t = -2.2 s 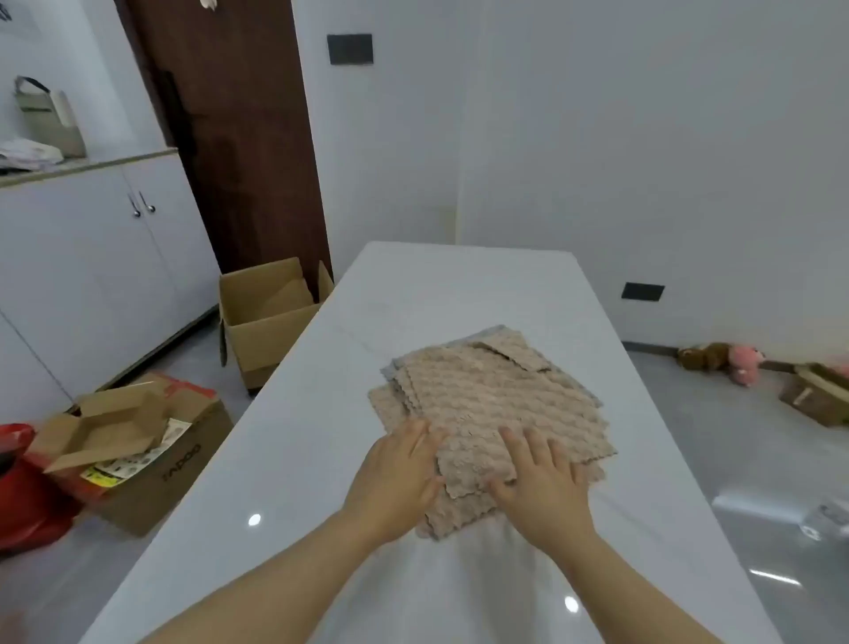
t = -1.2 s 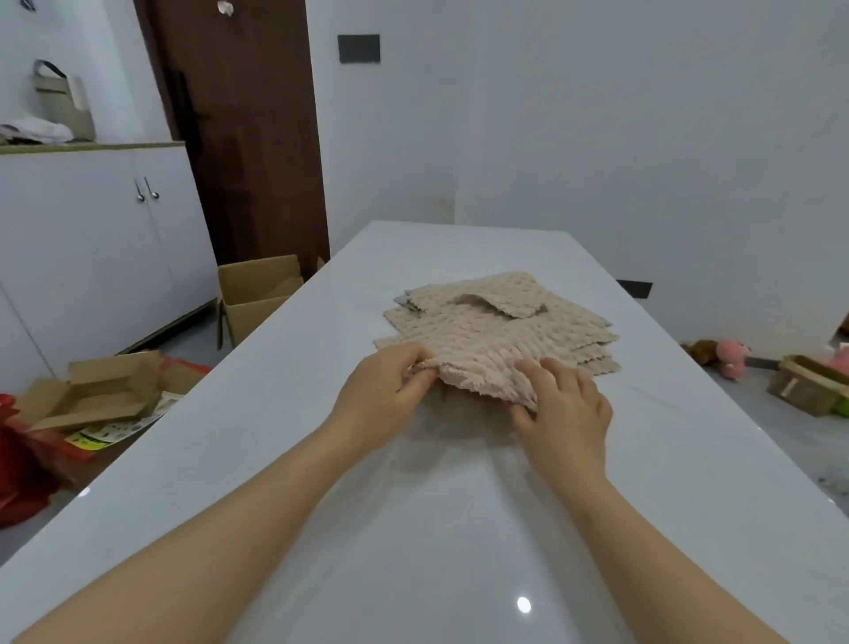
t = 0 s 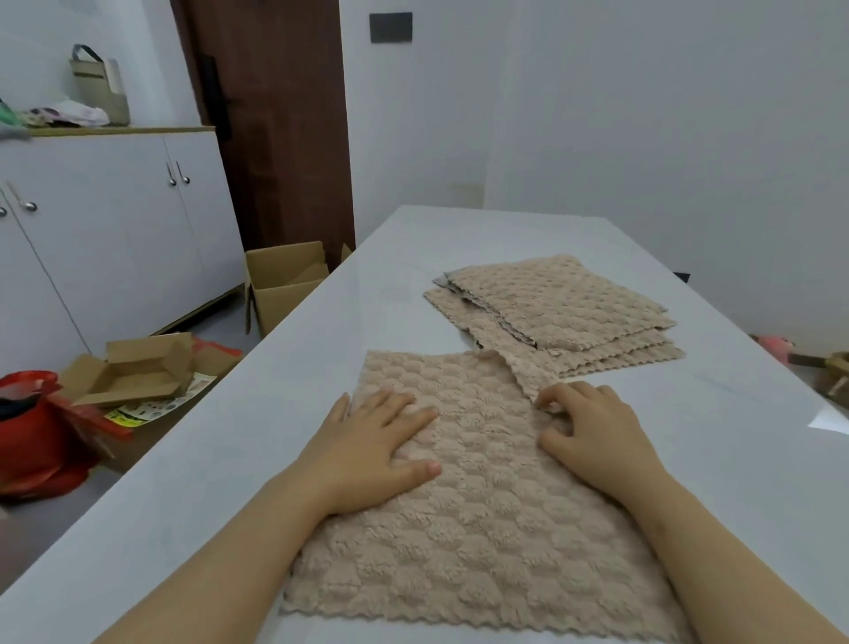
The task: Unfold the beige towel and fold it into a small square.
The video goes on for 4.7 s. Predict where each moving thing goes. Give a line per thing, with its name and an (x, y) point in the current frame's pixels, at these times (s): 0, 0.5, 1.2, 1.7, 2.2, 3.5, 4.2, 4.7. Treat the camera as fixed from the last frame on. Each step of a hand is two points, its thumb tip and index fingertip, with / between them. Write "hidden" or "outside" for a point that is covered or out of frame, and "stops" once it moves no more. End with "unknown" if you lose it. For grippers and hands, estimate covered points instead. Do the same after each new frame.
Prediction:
beige textured towel: (471, 475) (480, 465) (476, 458) (478, 465) (482, 455) (474, 440) (480, 478) (478, 434)
left hand: (445, 463)/(438, 393) (454, 449)/(443, 382) (449, 444)/(439, 384) (440, 426)/(440, 380) (459, 458)/(448, 398) (336, 474)/(358, 466) (345, 426)/(326, 450) (368, 361)/(359, 383)
right hand: (544, 421)/(532, 396) (562, 402)/(548, 395) (555, 360)/(567, 321) (519, 408)/(532, 366) (522, 425)/(543, 385) (609, 513)/(585, 469) (613, 461)/(609, 473) (583, 387)/(585, 398)

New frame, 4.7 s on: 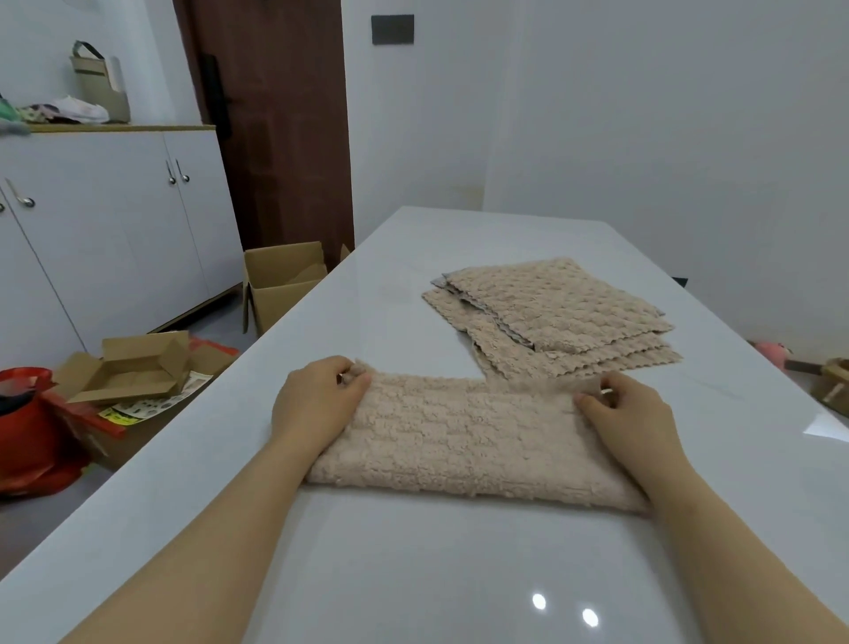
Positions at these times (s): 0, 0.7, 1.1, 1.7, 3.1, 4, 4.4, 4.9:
beige textured towel: (475, 436) (471, 440) (471, 438) (472, 435) (472, 409) (489, 441) (490, 439) (498, 435)
left hand: (366, 361)/(356, 382) (370, 372)/(369, 373) (368, 376)/(368, 371) (366, 366)/(365, 360) (345, 327)/(352, 327) (515, 444)/(491, 388) (503, 447)/(475, 389) (518, 437)/(484, 381)
right hand: (581, 389)/(583, 401) (574, 399)/(575, 404) (571, 398)/(566, 392) (573, 374)/(593, 399) (596, 342)/(598, 341) (576, 394)/(579, 335) (578, 414)/(573, 355) (588, 409)/(587, 350)

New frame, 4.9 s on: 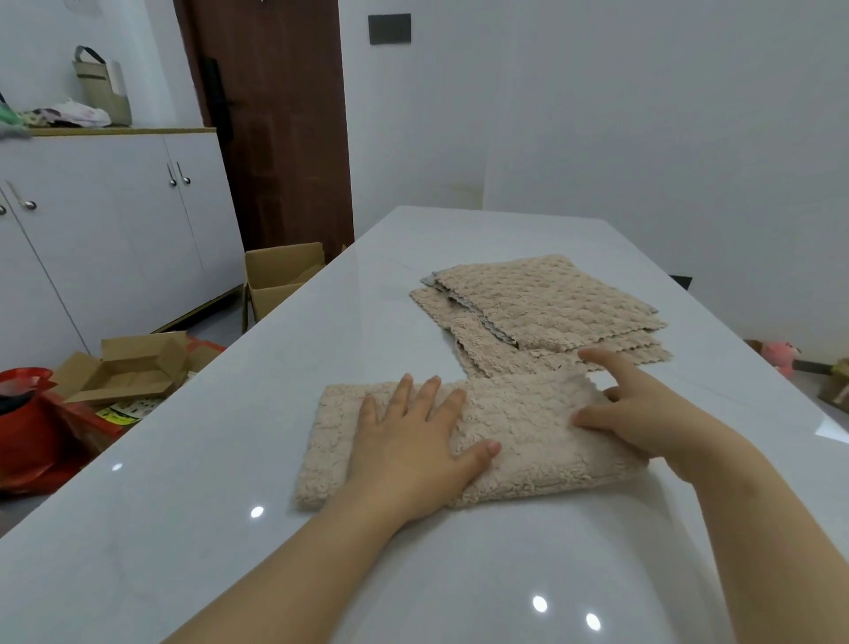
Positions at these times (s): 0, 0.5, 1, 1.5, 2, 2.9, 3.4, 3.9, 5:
beige textured towel: (475, 436) (477, 433) (459, 432) (390, 442) (395, 436) (395, 443) (391, 437) (399, 421) (705, 382)
left hand: (492, 437)/(462, 379) (486, 446)/(459, 390) (410, 430)/(406, 384) (325, 348)/(343, 364) (348, 400)/(349, 389) (373, 425)/(373, 385) (362, 402)/(310, 391) (368, 380)/(347, 380) (811, 364)/(718, 310)
right hand: (567, 409)/(569, 348) (556, 372)/(564, 318) (496, 347)/(506, 297) (369, 372)/(384, 324) (421, 375)/(406, 361) (398, 420)/(398, 384) (415, 414)/(452, 406) (423, 375)/(441, 371) (848, 333)/(784, 295)

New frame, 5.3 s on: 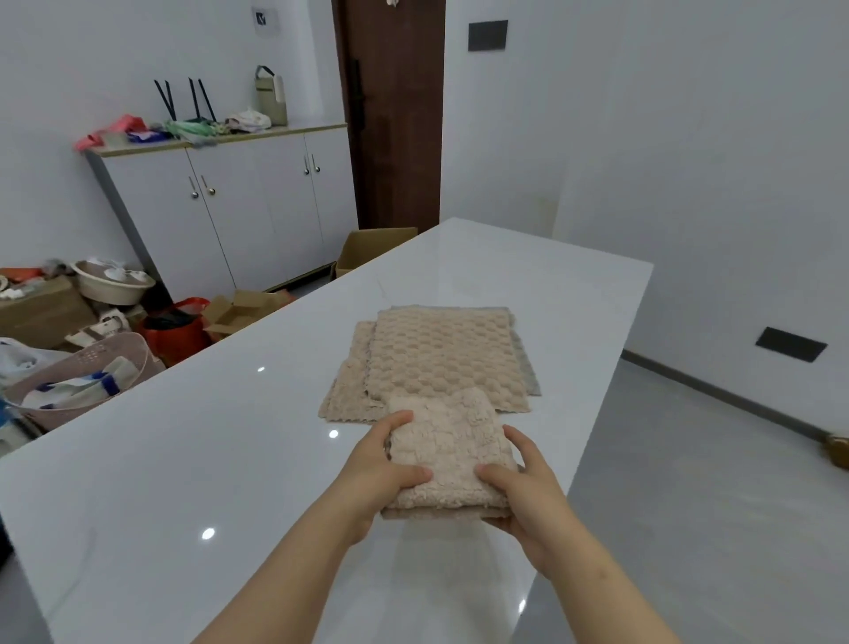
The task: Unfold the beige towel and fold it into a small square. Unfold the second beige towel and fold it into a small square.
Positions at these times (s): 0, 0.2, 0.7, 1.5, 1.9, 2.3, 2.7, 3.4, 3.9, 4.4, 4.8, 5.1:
beige textured towel: (448, 451) (522, 426) (596, 357) (607, 293) stops
beige textured towel: (444, 353) (444, 353) (444, 353) (444, 353) (444, 353) (444, 353) (449, 355) (445, 342) (419, 373) (394, 459) (391, 487) (397, 478)
left hand: (435, 466)/(419, 407) (531, 436)/(504, 384) (610, 354)/(585, 317) (613, 279)/(593, 264) (596, 281)/(585, 275) (521, 308)/(518, 303) (477, 364)/(469, 353) (463, 371)/(470, 368) (366, 417)/(388, 405) (339, 537)/(350, 522) (302, 463)/(322, 457) (307, 441)/(324, 439)
right hand: (475, 467)/(486, 422) (567, 436)/(570, 396) (648, 357)/(639, 333) (639, 274)/(636, 264) (620, 274)/(609, 268) (555, 306)/(550, 303) (516, 364)/(512, 363) (508, 360)/(501, 352) (432, 428)/(412, 414) (403, 545)/(397, 553) (385, 500)/(386, 483) (307, 469)/(346, 447)

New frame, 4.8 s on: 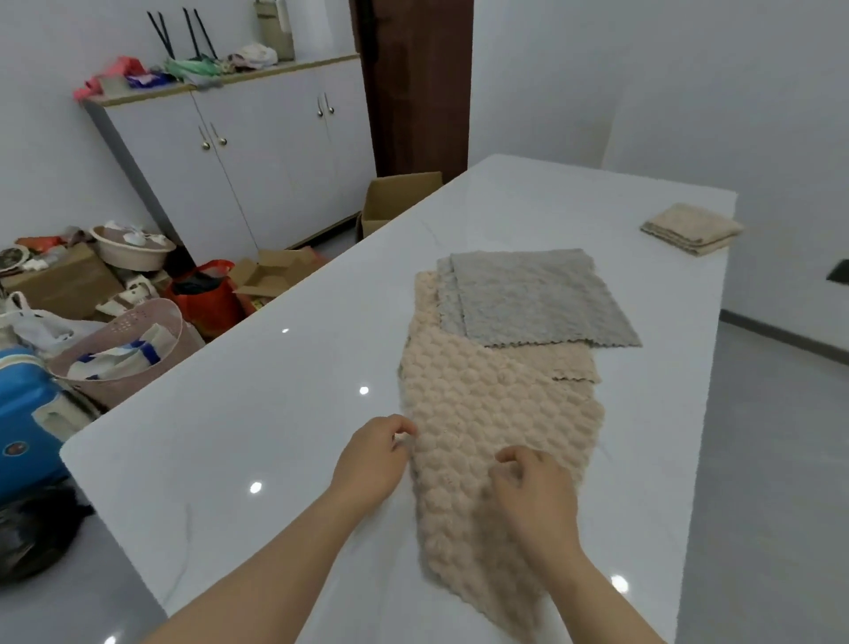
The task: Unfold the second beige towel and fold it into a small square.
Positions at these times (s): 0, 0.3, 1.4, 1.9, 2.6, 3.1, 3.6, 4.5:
beige textured towel: (491, 451) (503, 445) (458, 472) (435, 472) (367, 464) (388, 450) (408, 412) (364, 417)
left hand: (399, 430)/(417, 423) (395, 406)/(413, 403) (390, 436)/(396, 433) (336, 407)/(345, 407) (318, 419)/(333, 408) (337, 338)/(349, 319) (358, 304)/(366, 304) (282, 490)/(323, 455)
right hand: (502, 469)/(495, 450) (405, 437)/(441, 411) (434, 450)/(416, 442) (408, 454)/(399, 447) (356, 449)/(371, 425) (457, 400)/(473, 381) (490, 362)/(495, 352) (350, 453)/(348, 457)

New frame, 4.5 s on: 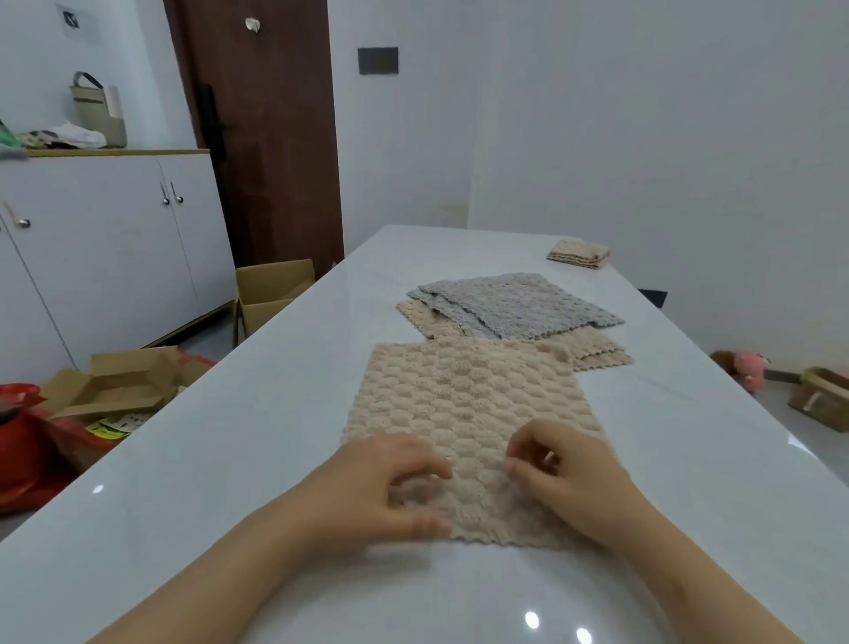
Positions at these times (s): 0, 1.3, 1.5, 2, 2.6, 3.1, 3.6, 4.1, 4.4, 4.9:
beige textured towel: (471, 428) (478, 417) (473, 430) (468, 445) (464, 459) (454, 446) (452, 450) (440, 431) (440, 427) (443, 441)
left hand: (460, 538)/(457, 485) (372, 418)/(388, 416) (366, 409)/(379, 407) (360, 415)/(373, 426) (344, 388)/(353, 393) (354, 382)/(352, 379) (354, 388)/(357, 385) (329, 366)/(336, 360) (320, 355)/(331, 354) (320, 363)/(326, 349)
right hand: (496, 466)/(505, 466) (580, 443)/(574, 452) (574, 443)/(571, 454) (580, 440)/(577, 457) (572, 412)/(576, 424) (550, 401)/(578, 417) (541, 408)/(542, 387) (535, 379)/(534, 365) (541, 362)/(545, 362) (539, 375)/(549, 362)

